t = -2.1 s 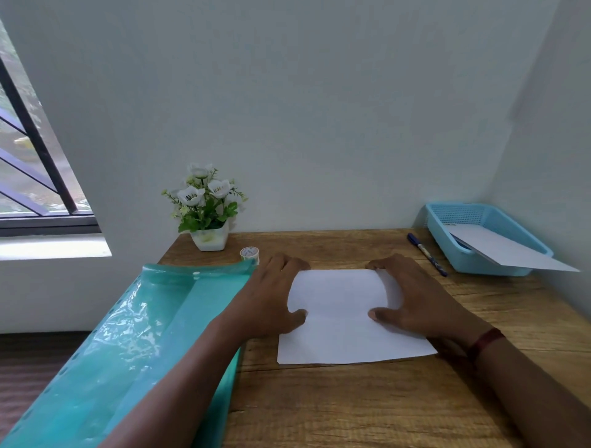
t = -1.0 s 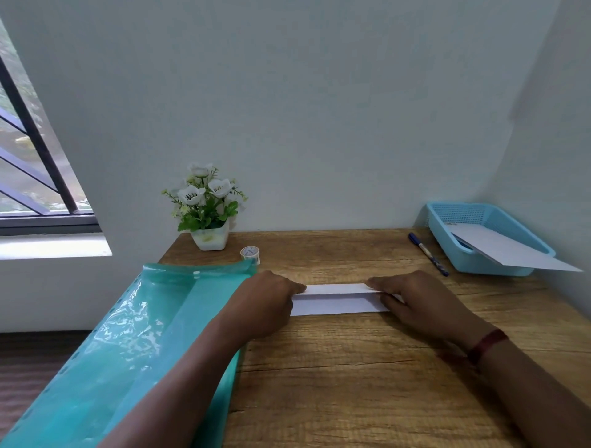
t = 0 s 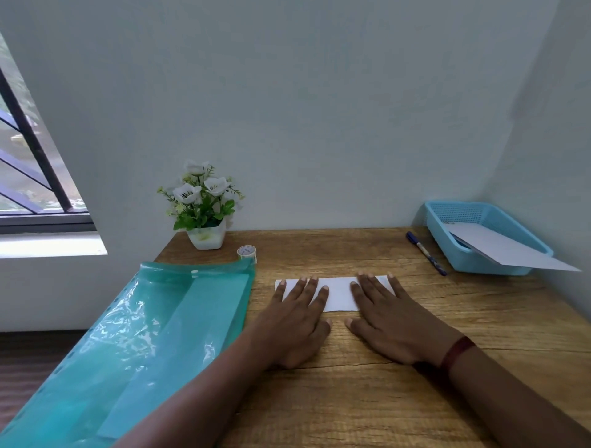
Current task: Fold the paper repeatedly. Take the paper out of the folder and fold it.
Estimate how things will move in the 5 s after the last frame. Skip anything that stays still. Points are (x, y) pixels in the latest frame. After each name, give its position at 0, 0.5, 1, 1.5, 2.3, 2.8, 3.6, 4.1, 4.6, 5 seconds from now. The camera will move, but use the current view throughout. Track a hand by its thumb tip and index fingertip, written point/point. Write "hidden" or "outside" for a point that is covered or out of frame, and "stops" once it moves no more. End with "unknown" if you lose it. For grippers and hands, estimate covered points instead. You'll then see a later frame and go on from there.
white paper sheet: (336, 294) (334, 292) (333, 293) (338, 303) (339, 319) (322, 318) stops
left hand: (330, 321)/(328, 283) (330, 318)/(329, 282) (316, 309)/(307, 277) (311, 318)/(304, 276) (303, 329)/(305, 295) (296, 308)/(300, 267) (156, 298)/(145, 299) (157, 313)/(137, 310) (143, 328)/(126, 332) (143, 339)/(122, 345)
right hand: (345, 320)/(351, 278) (336, 319)/(335, 279) (357, 304)/(359, 273) (373, 309)/(366, 272) (385, 326)/(372, 287) (363, 314)/(354, 270) (193, 318)/(187, 292) (201, 290)/(200, 277) (206, 270)/(205, 271) (202, 277)/(204, 275)

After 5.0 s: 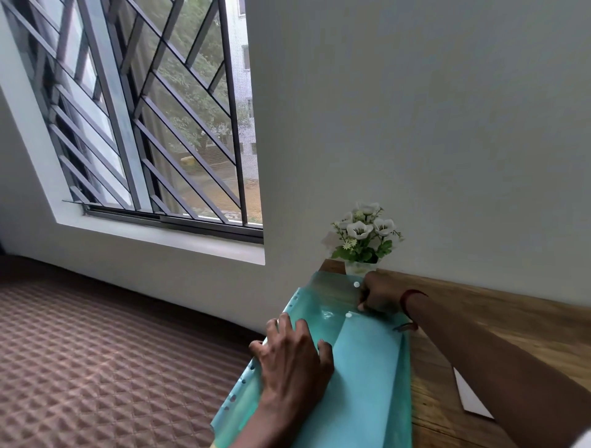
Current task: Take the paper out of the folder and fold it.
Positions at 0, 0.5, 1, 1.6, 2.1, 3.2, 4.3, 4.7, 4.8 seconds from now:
green plastic folder: (337, 374) (337, 372) (337, 375) (334, 375) (351, 366) (505, 404) (418, 417) (516, 360) (516, 360)
white envelope: (358, 381) (360, 380) (356, 379) (342, 354) (360, 341) outside outside outside outside
left hand: (323, 355)/(305, 354) (318, 338)/(303, 340) (320, 338)/(304, 339) (298, 310)/(284, 308) (308, 267)/(309, 262) (336, 268)/(339, 265) (294, 325)/(291, 327) (323, 316)/(305, 297) (380, 302)/(365, 271)
right hand: (362, 310)/(362, 307) (366, 307)/(365, 308) (365, 315)/(366, 312) (355, 290)/(366, 284) (414, 270)/(425, 272) outside outside outside outside

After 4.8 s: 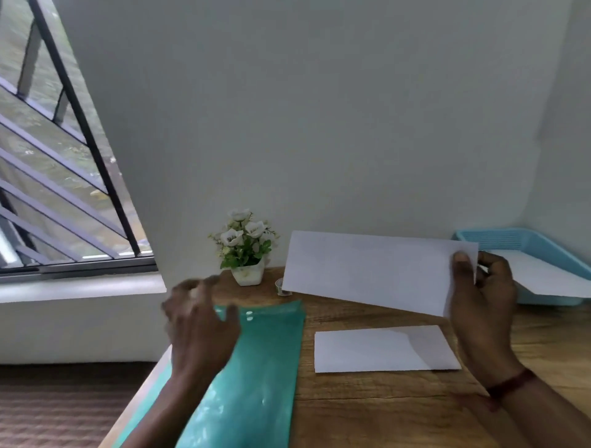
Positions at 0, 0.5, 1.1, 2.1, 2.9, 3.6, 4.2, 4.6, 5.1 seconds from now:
white envelope: (379, 272) (354, 285) (325, 312) (318, 319) (325, 291) (327, 320) (331, 321) (341, 310) (340, 306)
left hand: (232, 302)/(216, 277) (406, 336)/(383, 248) (370, 346)/(356, 271) (360, 335)/(354, 272) (379, 334)/(357, 252) (379, 347)/(356, 266) (374, 344)/(365, 277) (339, 342)/(346, 265) (330, 340)/(341, 271)
right hand: (466, 252)/(467, 252) (439, 262)/(434, 267) (397, 282)/(408, 281) (382, 308)/(380, 275) (405, 278)/(398, 276) (391, 303)/(387, 295) (395, 309)/(386, 297) (397, 312)/(392, 300) (402, 305)/(397, 293)

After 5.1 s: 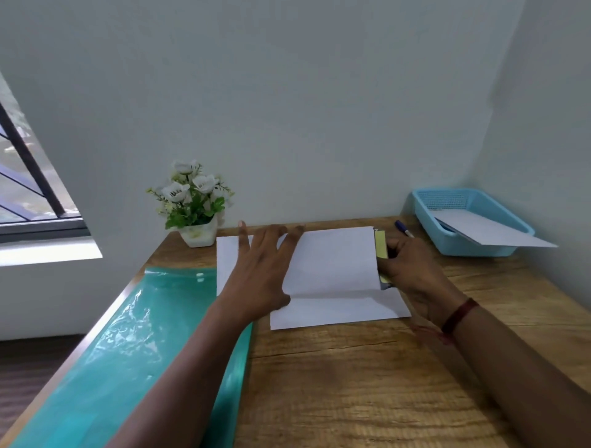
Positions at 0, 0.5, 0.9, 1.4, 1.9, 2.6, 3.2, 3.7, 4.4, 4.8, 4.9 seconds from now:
white paper sheet: (337, 307) (337, 307) (337, 307) (336, 302) (344, 290) (407, 231) (391, 244) (385, 247) (381, 239) stops
white envelope: (297, 262) (296, 263) (281, 271) (261, 273) (258, 269) (248, 268) stops
left hand: (287, 297)/(299, 225) (282, 299)/(287, 215) (307, 293)/(310, 222) (289, 296)/(291, 221) (287, 289)/(285, 220) (280, 285)/(274, 215) (282, 284)/(273, 212) (284, 284)/(272, 210) (284, 287)/(274, 217) stops
right hand: (360, 259)/(356, 246) (362, 260)/(354, 243) (347, 260)/(342, 248) (356, 299)/(350, 261) (348, 304)/(345, 258) (426, 217)/(418, 217) (407, 226)/(400, 222) (401, 233)/(393, 225) (402, 223)/(396, 222) (400, 228)/(391, 225) (400, 229)/(391, 225)

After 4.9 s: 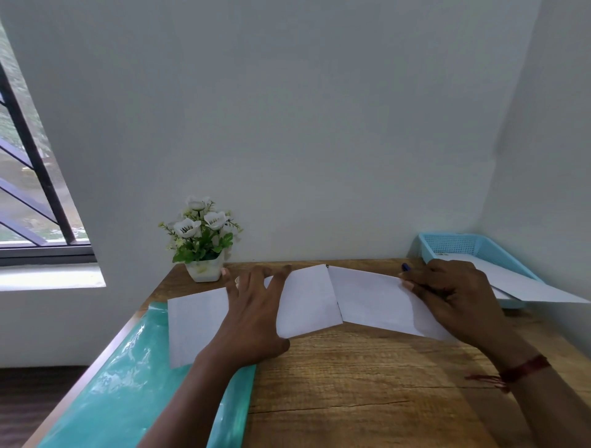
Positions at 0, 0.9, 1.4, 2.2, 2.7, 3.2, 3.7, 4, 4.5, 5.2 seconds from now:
white paper sheet: (392, 302) (392, 301) (432, 298) (370, 357) (411, 292) (396, 303) (396, 312) (399, 314) (392, 319) (365, 285)
white envelope: (255, 313) (255, 314) (251, 313) (281, 316) (261, 313) (260, 313) (259, 312) (265, 312) (273, 316) (258, 309)
left hand: (291, 336)/(287, 261) (289, 335)/(288, 265) (288, 329)/(285, 261) (316, 350)/(316, 274) (289, 342)/(291, 267) (291, 343)/(290, 267) (291, 341)/(293, 264) (296, 341)/(300, 265) (304, 345)/(309, 270) (298, 326)/(282, 254)
right hand: (410, 280)/(400, 275) (418, 284)/(406, 279) (428, 252)/(429, 287) (368, 289)/(375, 319) (425, 257)/(430, 269) (403, 271)/(410, 273) (393, 282)/(398, 280) (397, 281)/(404, 289) (386, 283)/(400, 299) (417, 276)/(419, 273)

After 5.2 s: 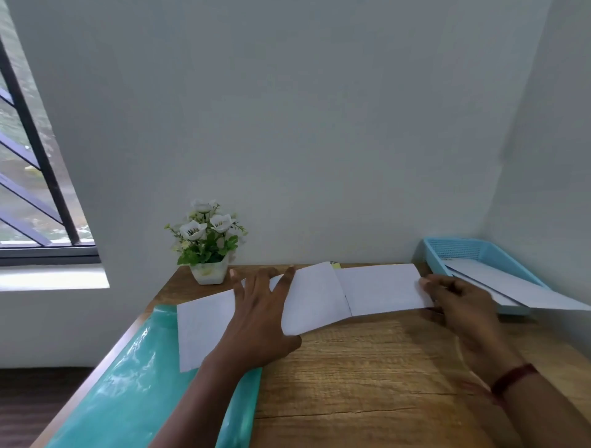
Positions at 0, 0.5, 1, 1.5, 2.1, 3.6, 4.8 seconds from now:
white envelope: (264, 313) (274, 314) (283, 316) (288, 314) (296, 316) (357, 320) (392, 276)
left hand: (304, 330)/(289, 257) (314, 334)/(301, 261) (321, 340)/(310, 266) (327, 342)/(314, 268) (334, 347)/(322, 271) (352, 213)/(378, 208) (380, 228)/(380, 246)
right hand: (423, 282)/(425, 278) (397, 289)/(401, 280) (372, 303)/(378, 291) (381, 291)/(370, 286) (392, 282)/(360, 283) (426, 237)/(414, 216) (390, 310)/(439, 240)

